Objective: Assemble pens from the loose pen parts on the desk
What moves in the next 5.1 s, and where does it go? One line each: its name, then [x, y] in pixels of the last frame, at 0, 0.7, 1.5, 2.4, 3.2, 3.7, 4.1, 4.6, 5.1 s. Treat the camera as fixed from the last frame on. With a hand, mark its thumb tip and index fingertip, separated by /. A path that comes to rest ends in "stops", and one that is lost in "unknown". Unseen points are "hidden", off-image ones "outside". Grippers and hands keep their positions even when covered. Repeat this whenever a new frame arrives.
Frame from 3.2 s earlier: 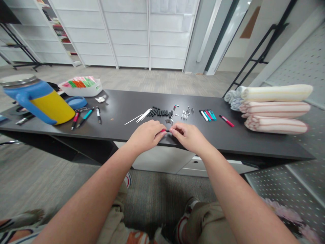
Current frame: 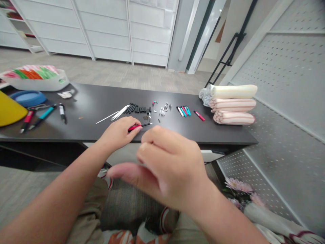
red and black pen barrel: [136, 127] [136, 129] [141, 128] [136, 111] [134, 114] [137, 110] [145, 117] [146, 120] [146, 121]
black pen grip sleeve: hidden hidden hidden [152, 121] [155, 118] [156, 118] [163, 114] [160, 116] [164, 114]
left hand: [140, 128]/[141, 128] [142, 130]/[142, 129] [142, 130]/[142, 130] [137, 113]/[137, 110] [140, 114]/[139, 112] [143, 110]/[144, 116] [150, 118]/[149, 124] [151, 122]/[147, 128] [152, 122]/[146, 128]
right hand: [110, 188]/[143, 177] [149, 128]/[149, 122] [148, 130]/[148, 131] [153, 123]/[154, 128] [153, 121]/[153, 120] [158, 117]/[158, 119] [166, 111]/[165, 112] [162, 114]/[162, 113] [166, 112]/[166, 111]

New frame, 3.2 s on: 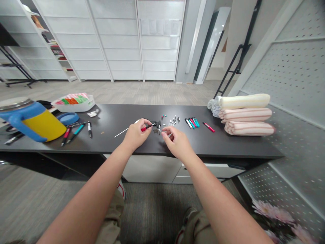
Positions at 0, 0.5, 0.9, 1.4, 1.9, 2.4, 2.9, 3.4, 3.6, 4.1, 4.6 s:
red and black pen barrel: [145, 128] [148, 125] [155, 130] [156, 133] [155, 134] [157, 134] [158, 137] [159, 138] stops
black pen grip sleeve: [164, 131] [165, 131] [171, 127] [168, 129] [172, 127] [173, 128] [165, 134] [165, 134] [165, 135] hidden hidden
left hand: [151, 127]/[150, 126] [153, 125]/[154, 130] [159, 132]/[158, 136] [161, 135]/[157, 140] [161, 135]/[156, 140] [162, 136]/[157, 140] [163, 138]/[160, 141] [163, 139]/[160, 140] [163, 139]/[160, 141] [162, 141]/[161, 140] [162, 142]/[161, 141]
right hand: [162, 134]/[162, 133] [166, 130]/[167, 131] [174, 125]/[173, 125] [170, 128]/[170, 126] [173, 125]/[174, 124] [174, 125]/[174, 125] [165, 132]/[165, 130] [165, 132]/[165, 130] [165, 132]/[165, 130] [163, 134]/[162, 133] [162, 135]/[161, 134]

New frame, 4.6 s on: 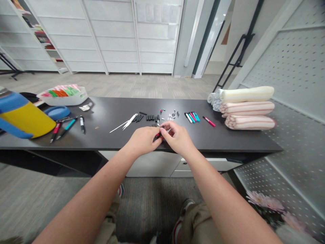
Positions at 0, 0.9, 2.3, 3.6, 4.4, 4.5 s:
right hand: [161, 130]/[160, 129] [166, 125]/[166, 124] [170, 122]/[170, 122] [163, 127]/[163, 124] [172, 120]/[176, 120] [170, 122]/[174, 122]

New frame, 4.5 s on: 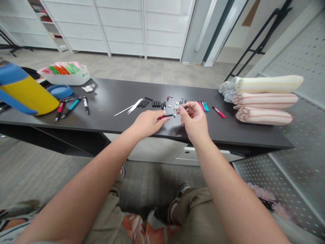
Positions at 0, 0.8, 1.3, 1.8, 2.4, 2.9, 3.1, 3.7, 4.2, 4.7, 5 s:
black pen grip sleeve: [185, 107] [180, 112] [179, 113] [179, 113] [178, 115] [178, 116] [177, 116] [175, 121] [175, 121] [175, 121] hidden
right hand: [179, 108]/[183, 108] [171, 114]/[176, 112] [172, 115]/[175, 112] [173, 115]/[175, 112] [170, 115]/[174, 114] [169, 116]/[173, 116] [169, 116]/[173, 117] [166, 120]/[167, 122] [166, 119]/[167, 122] [165, 120]/[166, 121] [167, 117]/[169, 122]

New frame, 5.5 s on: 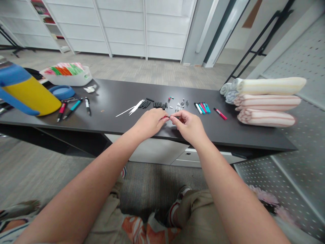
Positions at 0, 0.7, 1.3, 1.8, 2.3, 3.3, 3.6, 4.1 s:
right hand: [171, 118]/[170, 118] [172, 112]/[172, 126] [170, 116]/[171, 119] [170, 117]/[171, 120] [170, 115]/[172, 125] [172, 115]/[173, 121] [173, 114]/[176, 122] [172, 114]/[176, 124]

